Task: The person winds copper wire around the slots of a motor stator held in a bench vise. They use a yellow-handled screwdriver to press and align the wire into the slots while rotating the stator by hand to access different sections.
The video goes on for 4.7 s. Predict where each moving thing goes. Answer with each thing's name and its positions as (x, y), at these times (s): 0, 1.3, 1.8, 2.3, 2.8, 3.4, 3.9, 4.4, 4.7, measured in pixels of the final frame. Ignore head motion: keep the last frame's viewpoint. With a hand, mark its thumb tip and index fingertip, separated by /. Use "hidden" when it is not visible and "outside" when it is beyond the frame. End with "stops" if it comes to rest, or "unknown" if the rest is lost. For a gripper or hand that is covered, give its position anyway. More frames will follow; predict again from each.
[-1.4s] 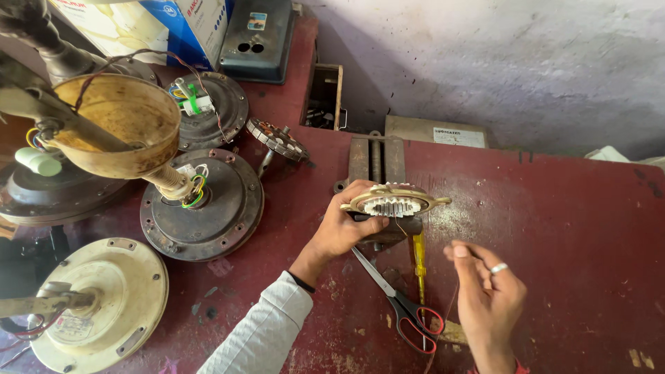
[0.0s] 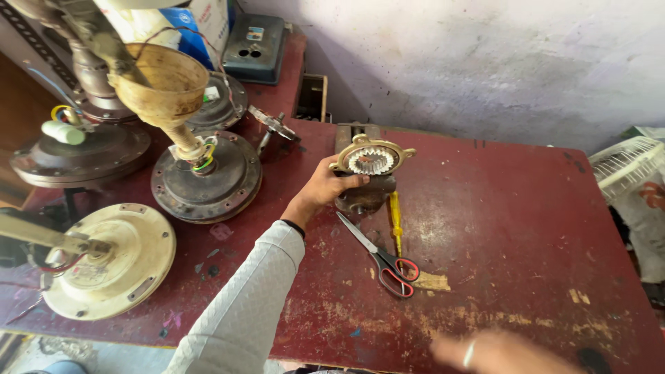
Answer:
thin copper wire: hidden (381, 184) (382, 270) (381, 261) (382, 269) (398, 192) (397, 303) (394, 286) (395, 285)
left hand: (367, 181)/(370, 162) (371, 188)/(371, 179) (325, 140)/(350, 147) (347, 134)/(369, 157) (351, 140)/(366, 155) (343, 138)/(364, 151) (340, 142)/(367, 152) stops
right hand: (468, 350)/(463, 334) (385, 188)/(386, 184) (376, 165)/(381, 163) (379, 163)/(383, 158) (382, 162)/(389, 165) (395, 210)/(397, 207) (363, 185)/(370, 173) (369, 179)/(370, 172) (370, 180)/(371, 175)

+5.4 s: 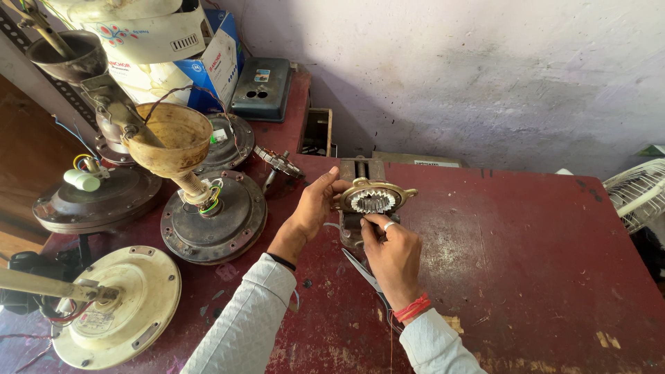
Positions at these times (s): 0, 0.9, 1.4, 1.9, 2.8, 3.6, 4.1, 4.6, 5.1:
thin copper wire: (392, 332) (380, 223) (378, 225) (375, 220) (372, 222) (371, 233) (393, 294) (375, 228) (362, 237)
left hand: (332, 169)/(362, 188) (338, 180)/(365, 191) (347, 213)/(366, 193) (368, 212)/(363, 185) (353, 211)/(355, 193) (350, 217)/(355, 197) (352, 218)/(353, 188) (352, 222)/(354, 201) (354, 222)/(356, 205)
right hand: (365, 224)/(366, 217) (376, 232)/(379, 234) (378, 234)/(380, 239) (376, 237)/(380, 247) (384, 247)/(394, 258) (360, 222)/(378, 169) (360, 222)/(360, 186) (379, 229)/(392, 226) (358, 233)/(368, 232)

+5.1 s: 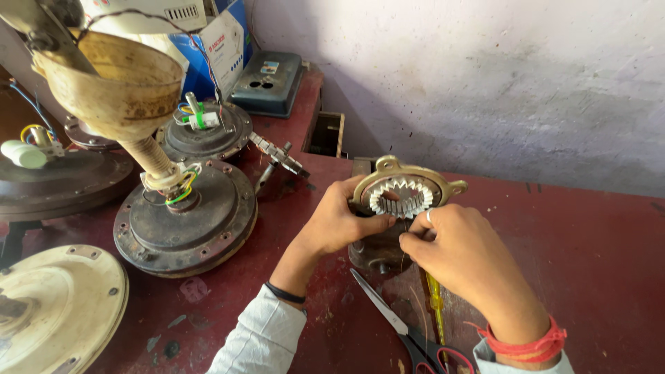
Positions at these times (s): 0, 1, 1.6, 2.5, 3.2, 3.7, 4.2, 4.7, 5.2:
thin copper wire: (404, 244) (384, 247) (402, 232) (413, 294) (406, 290) (413, 289) (415, 277) (408, 280) (403, 279)
left hand: (392, 222)/(394, 199) (396, 228)/(395, 202) (396, 223)/(402, 195) (403, 230)/(402, 195) (369, 208)/(395, 185) (360, 198)/(396, 192) (350, 194)/(390, 186) (354, 195)/(393, 190) (352, 192)/(387, 184)
right hand: (400, 237)/(412, 238) (319, 372)/(333, 364) (388, 242)/(403, 260) (410, 250)/(406, 252) (411, 204)/(418, 214) (400, 210)/(405, 208) (401, 215)/(400, 202) (393, 218)/(396, 195) (388, 219)/(394, 197)

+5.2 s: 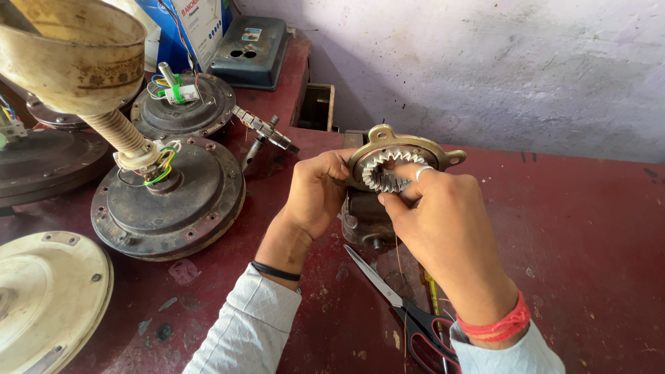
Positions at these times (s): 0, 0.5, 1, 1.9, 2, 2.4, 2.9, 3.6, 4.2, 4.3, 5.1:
yellow-handled screwdriver: (431, 283) (431, 283) (431, 283) (431, 283) (431, 283) (431, 283) (431, 283) (431, 283) (431, 283) (431, 283) (442, 257)
thin copper wire: (398, 258) (405, 262) (402, 261) (400, 227) (402, 227) (402, 206) (404, 254) (409, 258) (402, 207) (402, 215) (403, 230)
left hand: (343, 167)/(381, 158) (337, 159)/(381, 158) (334, 143)/(381, 166) (334, 146)/(381, 164) (336, 145)/(381, 164) (336, 144)/(380, 161) (334, 160)/(376, 160) (380, 195)/(387, 162) (382, 196)/(389, 160) (382, 196)/(385, 171) (382, 188)/(387, 170)
right hand: (382, 195)/(389, 172) (385, 191)/(389, 187) (382, 206)/(386, 196) (390, 241)/(391, 237) (393, 240)/(395, 236) (396, 238)/(400, 235) (390, 214)/(394, 204) (388, 200)/(388, 188) (403, 216)/(411, 201) (419, 218)/(424, 208) (426, 228)/(439, 238)

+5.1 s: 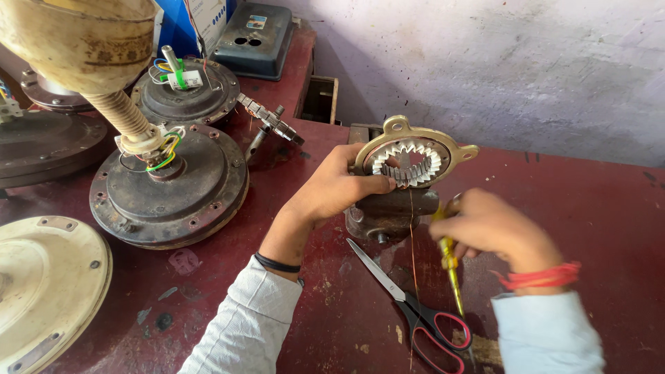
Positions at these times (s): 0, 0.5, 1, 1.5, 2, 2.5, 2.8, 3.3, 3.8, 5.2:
yellow-handled screwdriver: (449, 258) (537, 148) (522, 143) (500, 143) (506, 127) (508, 129) (515, 133) (576, 157) (450, 223) (447, 233)
thin copper wire: (412, 229) (414, 230) (414, 230) (409, 229) (413, 227) (412, 228) (413, 228) (413, 230) (413, 227) (372, 234)
right hand: (431, 228)/(444, 238) (613, 142)/(591, 137) (556, 118)/(532, 150) (532, 118)/(516, 147) (471, 132)/(509, 102) (475, 131)/(518, 108) (483, 125)/(525, 114) (559, 129)/(563, 143) (451, 215)/(463, 225) (392, 226)/(403, 226)

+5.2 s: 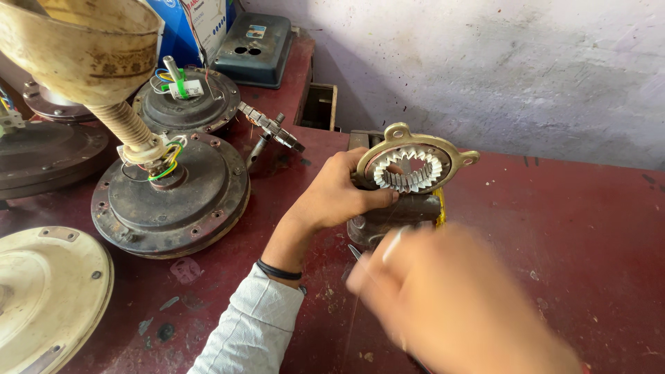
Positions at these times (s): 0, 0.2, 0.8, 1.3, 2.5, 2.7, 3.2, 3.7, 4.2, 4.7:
thin copper wire: (372, 239) (414, 202) (402, 199) (403, 201) (390, 229) (387, 228) (408, 223) (412, 232) (418, 235) (422, 229)
left hand: (394, 198)/(397, 172) (394, 199)/(395, 174) (394, 202)/(394, 177) (395, 202)/(397, 176) (399, 208)/(394, 181) (394, 209)/(394, 179) (387, 239)/(397, 213) (386, 248)/(428, 241) (395, 252)/(408, 220) (401, 216)/(406, 158)
right hand: (392, 231)/(403, 231) (419, 197)/(441, 201) (409, 198)/(450, 211) (410, 200)/(436, 201) outside/(370, 369) (378, 348)/(414, 350) (402, 257)/(413, 259) (428, 272)/(435, 270) (438, 237)/(444, 232) (437, 244)/(440, 243)

